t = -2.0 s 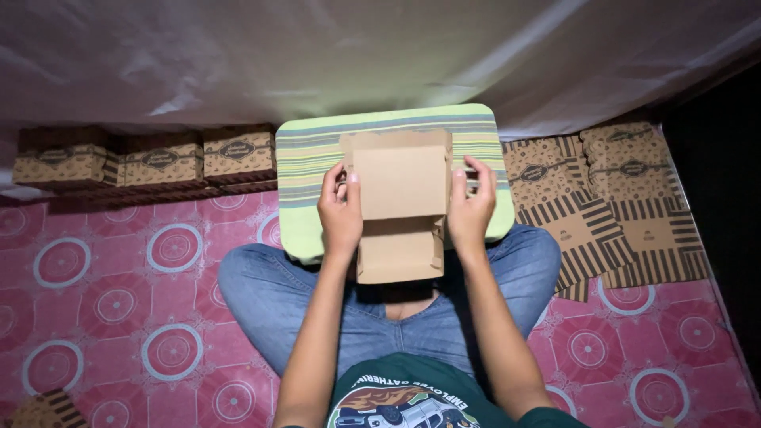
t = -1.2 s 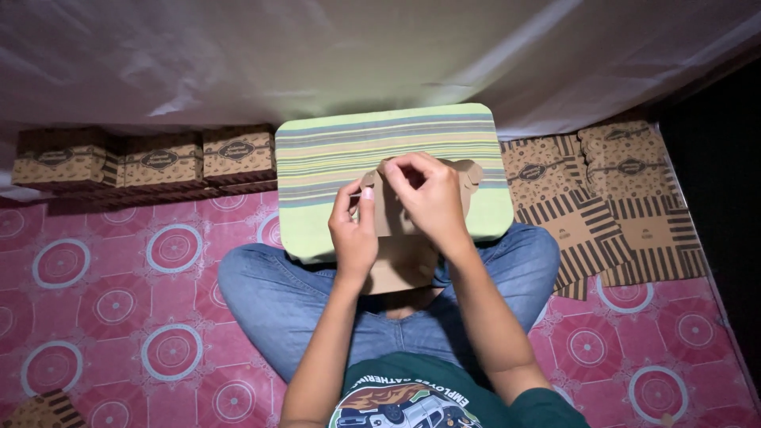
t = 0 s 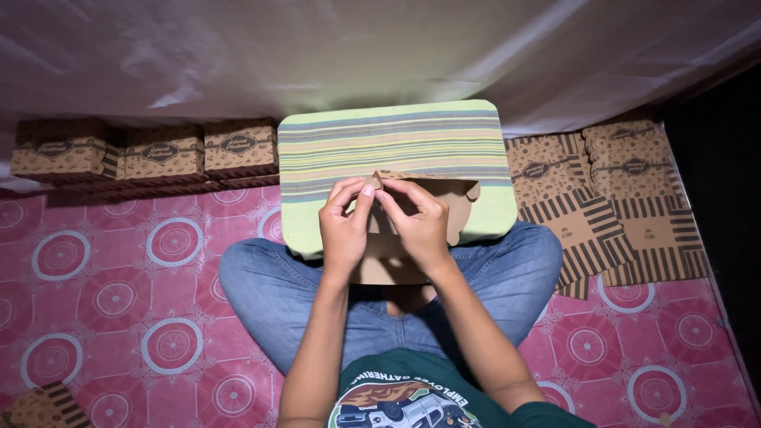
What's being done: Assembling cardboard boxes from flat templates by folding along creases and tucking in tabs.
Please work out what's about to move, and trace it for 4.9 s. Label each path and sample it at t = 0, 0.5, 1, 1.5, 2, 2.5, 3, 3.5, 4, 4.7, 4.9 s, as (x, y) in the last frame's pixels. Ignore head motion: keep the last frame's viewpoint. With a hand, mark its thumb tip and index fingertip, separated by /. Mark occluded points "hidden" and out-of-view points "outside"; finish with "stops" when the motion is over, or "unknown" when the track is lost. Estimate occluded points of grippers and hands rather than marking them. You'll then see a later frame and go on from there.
brown printed cardboard box: (408, 227) (409, 230) (410, 230) (409, 231) (409, 231) (407, 231) (411, 232) (395, 228) (391, 227) stops
left hand: (371, 187)/(375, 182) (368, 188)/(373, 185) (375, 191)/(377, 184) (373, 190)/(374, 187) (374, 197)/(380, 188) (370, 197)/(369, 187) (363, 192)/(363, 180) (339, 187)/(334, 181) (335, 176)/(330, 171) (355, 193)/(340, 192) (421, 211)/(407, 202)
right hand: (377, 193)/(380, 182) (378, 197)/(379, 186) (380, 198)/(381, 188) (378, 202)/(381, 190) (376, 203)/(383, 190) (378, 196)/(384, 188) (379, 195)/(371, 189) (451, 192)/(464, 176) (447, 187)/(448, 170) (446, 189)/(447, 183) (441, 192)/(441, 187)

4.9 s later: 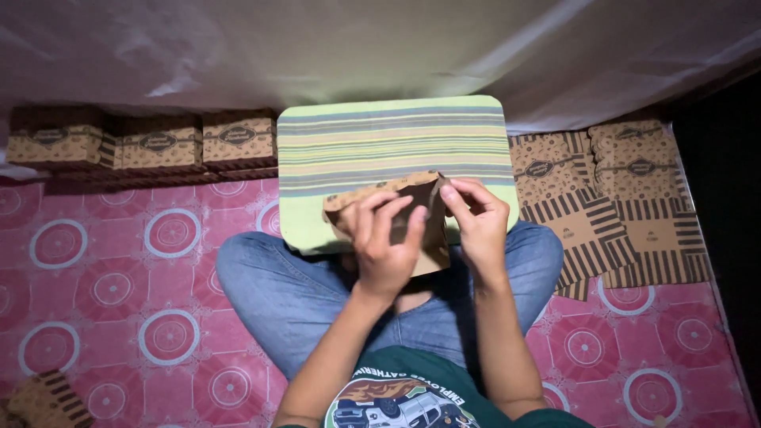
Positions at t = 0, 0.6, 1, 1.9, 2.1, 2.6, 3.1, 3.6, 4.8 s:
brown printed cardboard box: (392, 221) (383, 232) (383, 230) (380, 231) (380, 231) (381, 230) (381, 233) (383, 234) (388, 225)
left hand: (424, 208)/(410, 199) (420, 197)/(419, 190) (427, 200)/(426, 194) (421, 199)/(422, 187) (412, 199)/(420, 187) (421, 200)/(420, 183) (418, 199)/(416, 187) (424, 196)/(420, 185) (428, 183)/(427, 168)
right hand: (444, 189)/(444, 184) (432, 191)/(432, 190) (433, 192)/(432, 192) (433, 194)/(432, 187) (430, 197)/(429, 190) (429, 195)/(429, 186) (425, 200)/(427, 192) (428, 198)/(430, 189) (432, 185)/(430, 174)

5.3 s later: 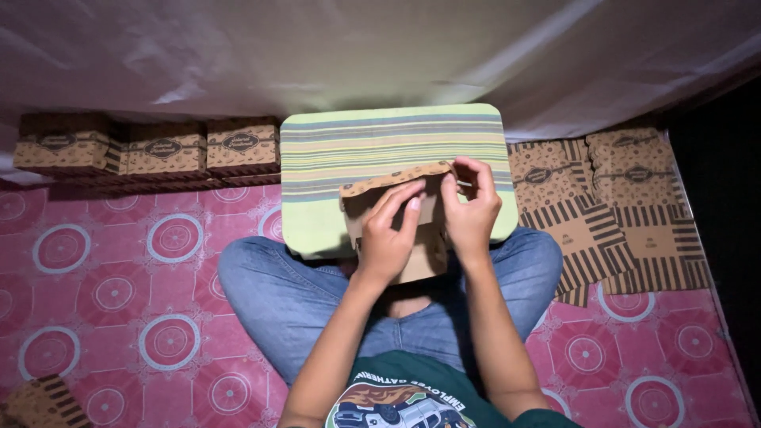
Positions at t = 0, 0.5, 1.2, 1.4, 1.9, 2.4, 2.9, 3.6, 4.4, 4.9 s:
brown printed cardboard box: (400, 221) (404, 198) (399, 192) (399, 188) (397, 193) (396, 193) (395, 193) (394, 193) (398, 183) (378, 182)
left hand: (419, 200)/(427, 186) (351, 156)/(352, 134) (357, 195)/(366, 171) (360, 216)/(368, 194) (359, 228)/(365, 205) (357, 229)/(365, 207) (353, 230)/(364, 211) (361, 226)/(353, 200) (378, 216)/(350, 199) (365, 214)/(356, 217)
right hand: (448, 176)/(458, 160) (463, 153)/(461, 133) (452, 181)/(448, 163) (447, 207)/(441, 189) (441, 223)/(435, 202) (440, 223)/(435, 203) (439, 226)/(433, 207) (425, 234)/(434, 202) (437, 211)/(447, 187) (426, 214)/(435, 191)

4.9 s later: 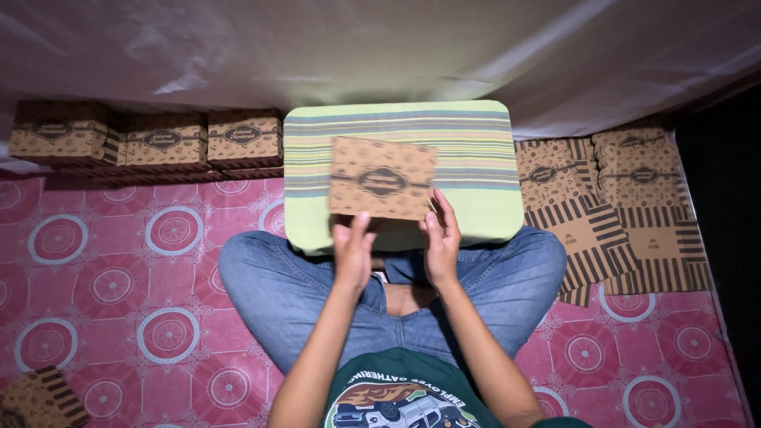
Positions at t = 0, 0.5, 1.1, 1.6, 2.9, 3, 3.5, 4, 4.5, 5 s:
brown printed cardboard box: (382, 181) (186, 156) (132, 135) (133, 139) (136, 126) stops
flat cardboard box template: (564, 207) (564, 207) (564, 207) (564, 207) (564, 207) (564, 207) (553, 197) (578, 182) (587, 172) (570, 182)
left hand: (367, 212)/(357, 214) (168, 178)/(170, 182) (109, 152)/(118, 156) (111, 156)/(126, 171) (345, 192)/(330, 163) (345, 191)/(330, 162) stops
right hand: (429, 214)/(438, 191) (450, 213)/(443, 199) (449, 211)/(440, 201) (448, 212)/(440, 204) (560, 224)/(597, 227) (566, 247)/(610, 266) (591, 256)/(610, 263) (649, 219)/(664, 223) (667, 219)/(671, 214) (639, 202)/(632, 199)

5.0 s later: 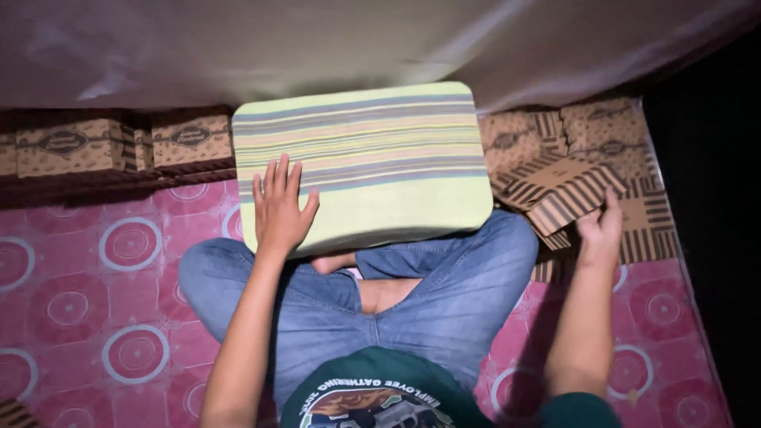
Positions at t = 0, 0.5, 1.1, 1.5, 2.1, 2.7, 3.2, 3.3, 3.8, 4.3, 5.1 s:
flat cardboard box template: (541, 174) (533, 170) (571, 158) (578, 154) (605, 164) (367, 201) (356, 170) (349, 171) (331, 173) (334, 174) (339, 172)
left hand: (314, 193)/(295, 164) (316, 195)/(300, 166) (317, 196)/(296, 167) (315, 196)/(296, 166) (313, 196)/(299, 172) (211, 212)/(261, 193) (284, 205)/(251, 173) (311, 207)/(282, 166) (376, 198)/(370, 167) unknown
right hand: (609, 188)/(602, 185) (559, 197)/(564, 199) (599, 204)/(609, 194) (614, 200)/(627, 182) (622, 266)/(644, 231) (458, 202)/(452, 204) (443, 157)/(476, 122) (433, 165)/(464, 124) (378, 199)/(392, 168) (386, 217)/(406, 186) (379, 118)/(397, 93)

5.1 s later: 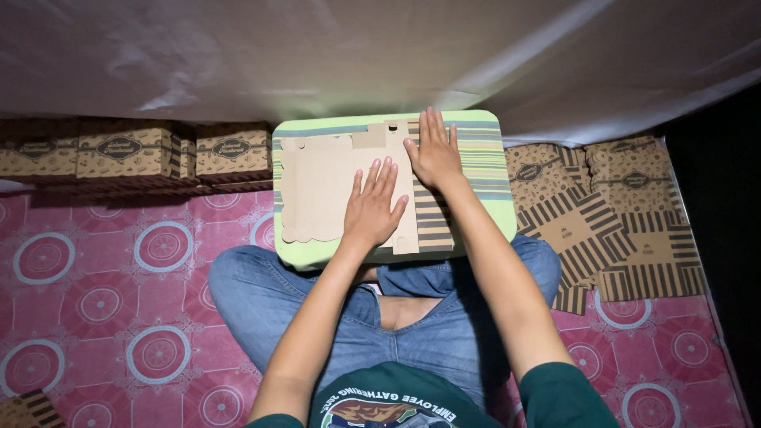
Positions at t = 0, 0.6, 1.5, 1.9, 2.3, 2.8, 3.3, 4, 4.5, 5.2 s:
right hand: (406, 138)/(424, 115) (407, 183)/(426, 157) (412, 270)/(430, 238) (407, 219)/(426, 192) (404, 164)/(425, 139) stops

